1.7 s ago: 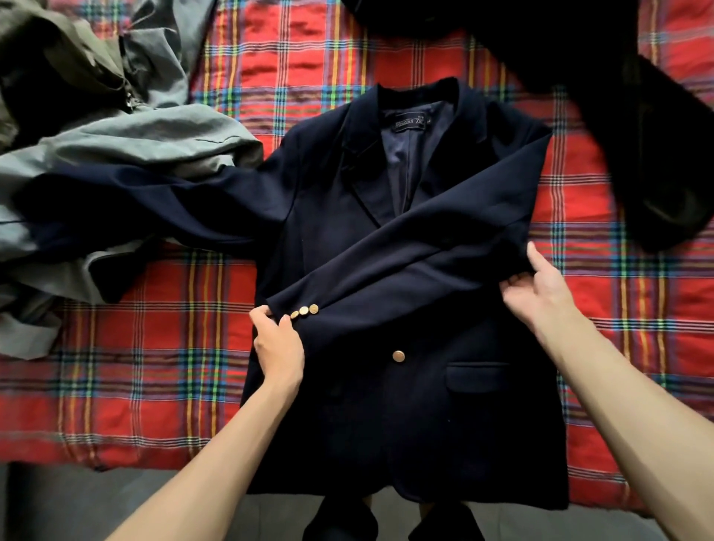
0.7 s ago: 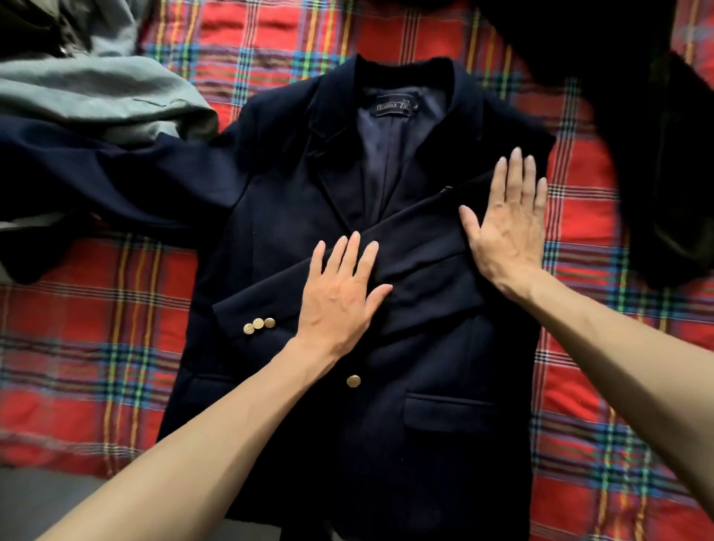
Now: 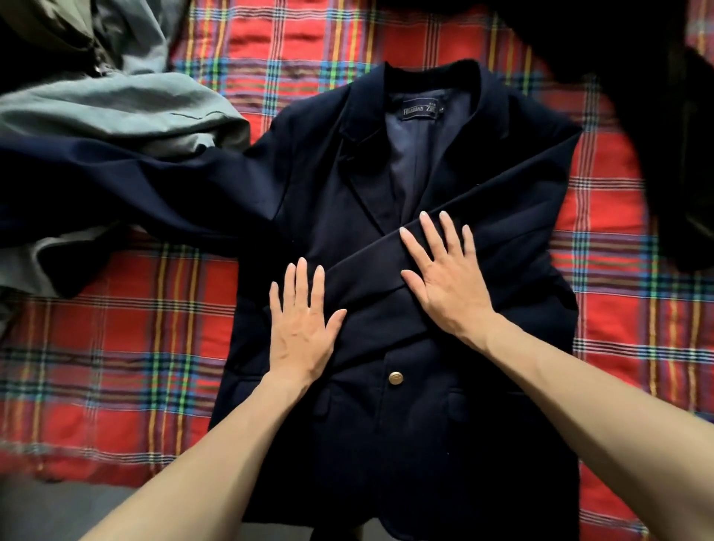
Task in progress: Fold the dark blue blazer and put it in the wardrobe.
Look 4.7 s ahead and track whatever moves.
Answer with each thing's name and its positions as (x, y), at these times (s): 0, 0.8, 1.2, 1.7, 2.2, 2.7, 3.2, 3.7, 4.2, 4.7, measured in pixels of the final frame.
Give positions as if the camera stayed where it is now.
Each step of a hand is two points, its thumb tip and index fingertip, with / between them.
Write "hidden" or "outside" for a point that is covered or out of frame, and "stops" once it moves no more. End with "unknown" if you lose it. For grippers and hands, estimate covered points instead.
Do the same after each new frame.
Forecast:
dark blue blazer: (402, 307) (398, 308) (377, 306) (324, 319) (405, 323) (410, 323) (402, 309) (394, 295) (404, 304) (404, 303)
left hand: (338, 309)/(313, 269) (107, 195)/(153, 203) (127, 184)/(127, 192) (192, 221)/(189, 221) (340, 282)/(314, 275) (265, 273)/(261, 271) (267, 268)/(278, 253) (304, 196)/(287, 158) (360, 243)/(350, 198) (340, 164)/(307, 119)
right hand: (405, 269)/(409, 227) (280, 266)/(282, 208) (233, 216)/(262, 185) (338, 138)/(296, 157) (463, 331)/(487, 300) (477, 322)/(478, 278) (302, 208)/(304, 174) (331, 237)/(344, 200) (436, 328)/(456, 290) (493, 210)/(528, 169)

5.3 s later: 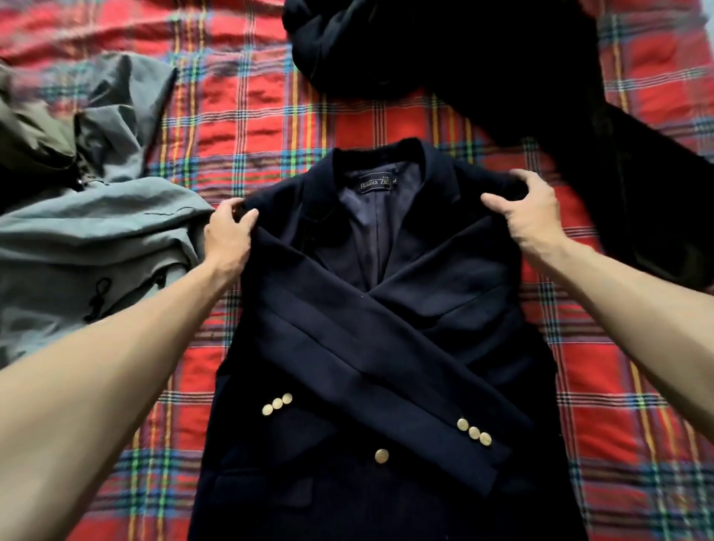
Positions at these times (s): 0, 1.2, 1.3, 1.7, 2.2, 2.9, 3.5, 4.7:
dark blue blazer: (382, 363) (373, 534) (372, 535) (381, 539) (381, 535) (386, 531) (376, 525) hidden
left hand: (252, 211)/(241, 203) (231, 535)/(226, 521) outside/(223, 538) (216, 446)/(209, 453) (206, 389)/(188, 390) (288, 442)/(250, 398) outside/(199, 517) unknown
right hand: (483, 196)/(505, 175) outside/(559, 525) outside (535, 452)/(545, 446) (548, 387)/(565, 380) (506, 464)/(545, 421) outside/(559, 520) unknown

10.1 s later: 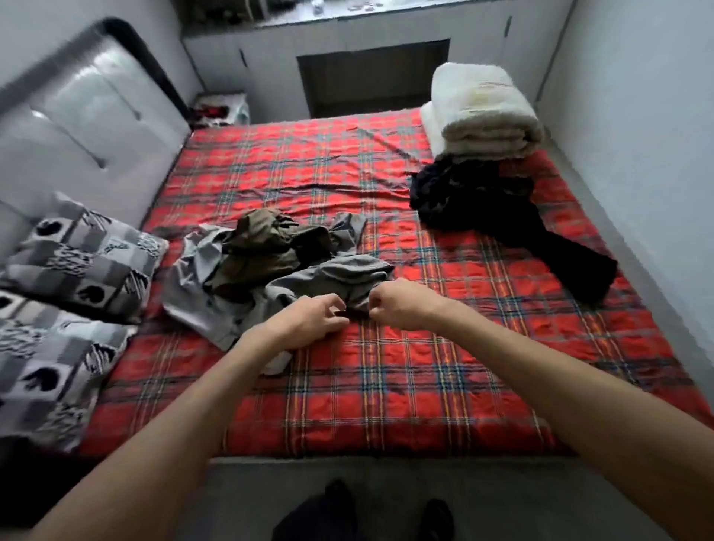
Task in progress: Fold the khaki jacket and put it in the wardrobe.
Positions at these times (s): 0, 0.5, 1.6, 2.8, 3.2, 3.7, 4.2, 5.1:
khaki jacket: (273, 248) (273, 248) (252, 242) (299, 281) (293, 258) (178, 132) (91, 163) (213, 177)
grey jacket: (324, 284) (324, 284) (318, 288) (330, 265) stops
left hand: (342, 321)/(339, 313) (243, 286)/(240, 282) (218, 248)/(224, 245) (279, 284)/(271, 302) (253, 249)/(252, 252) outside/(91, 2) outside outside
right hand: (366, 311)/(366, 314) (277, 294)/(282, 282) (302, 302)/(312, 290) (353, 310)/(350, 305) (331, 286)/(329, 284) (237, 140)/(222, 87) (140, 104)/(154, 101) (306, 44)/(301, 49)

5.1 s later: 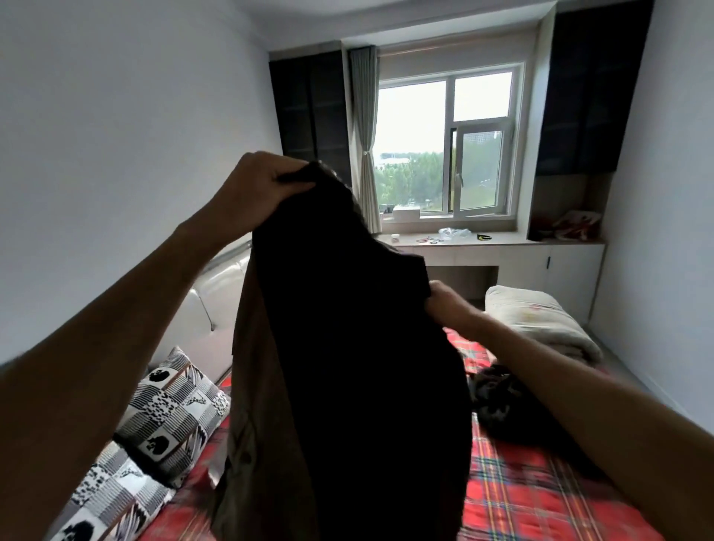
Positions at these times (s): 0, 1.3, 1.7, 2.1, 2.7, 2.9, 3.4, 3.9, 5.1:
khaki jacket: (346, 379) (670, 406) (643, 416) (542, 404) (498, 372) (519, 371) (638, 382) (654, 387) (649, 520)
left hand: (312, 183)/(328, 170) (614, 411)/(592, 367) (569, 379)/(573, 383) (522, 290)/(509, 278) (461, 247)/(457, 243) (459, 253)/(459, 249) (610, 344)/(595, 338) (555, 285)/(544, 287) (506, 447)/(511, 437)
right hand: (419, 308)/(416, 310) outside/(706, 138) outside outside (643, 242)/(642, 249) (649, 201)/(632, 203) (659, 172)/(635, 164) outside (696, 378)/(674, 337)

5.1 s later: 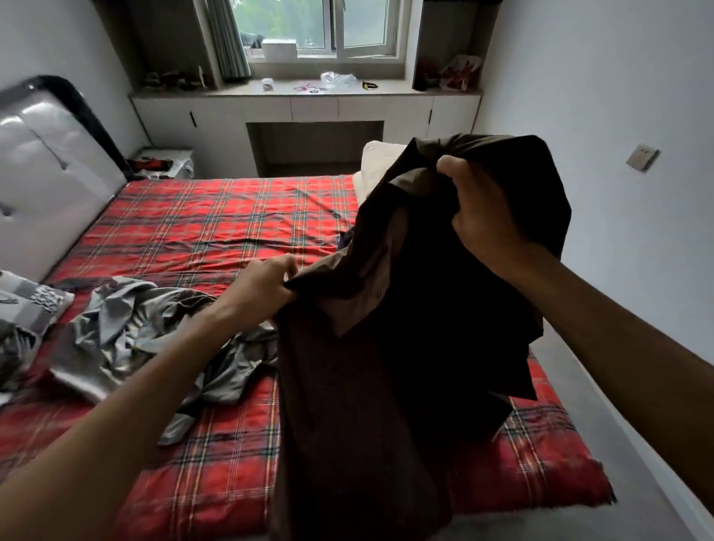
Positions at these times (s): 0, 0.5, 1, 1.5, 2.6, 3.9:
khaki jacket: (407, 329) (382, 381) (373, 340) (369, 353) (373, 357) (390, 361)
left hand: (291, 293)/(294, 283) (321, 337)/(322, 329) (313, 333)/(312, 328) (276, 356)/(271, 357) (315, 392)/(313, 393) (386, 392)/(387, 406)
right hand: (452, 202)/(436, 158) (412, 308)/(408, 294) (362, 314)/(359, 303) (367, 370)/(371, 371) (427, 404)/(432, 402) (436, 411)/(438, 422)

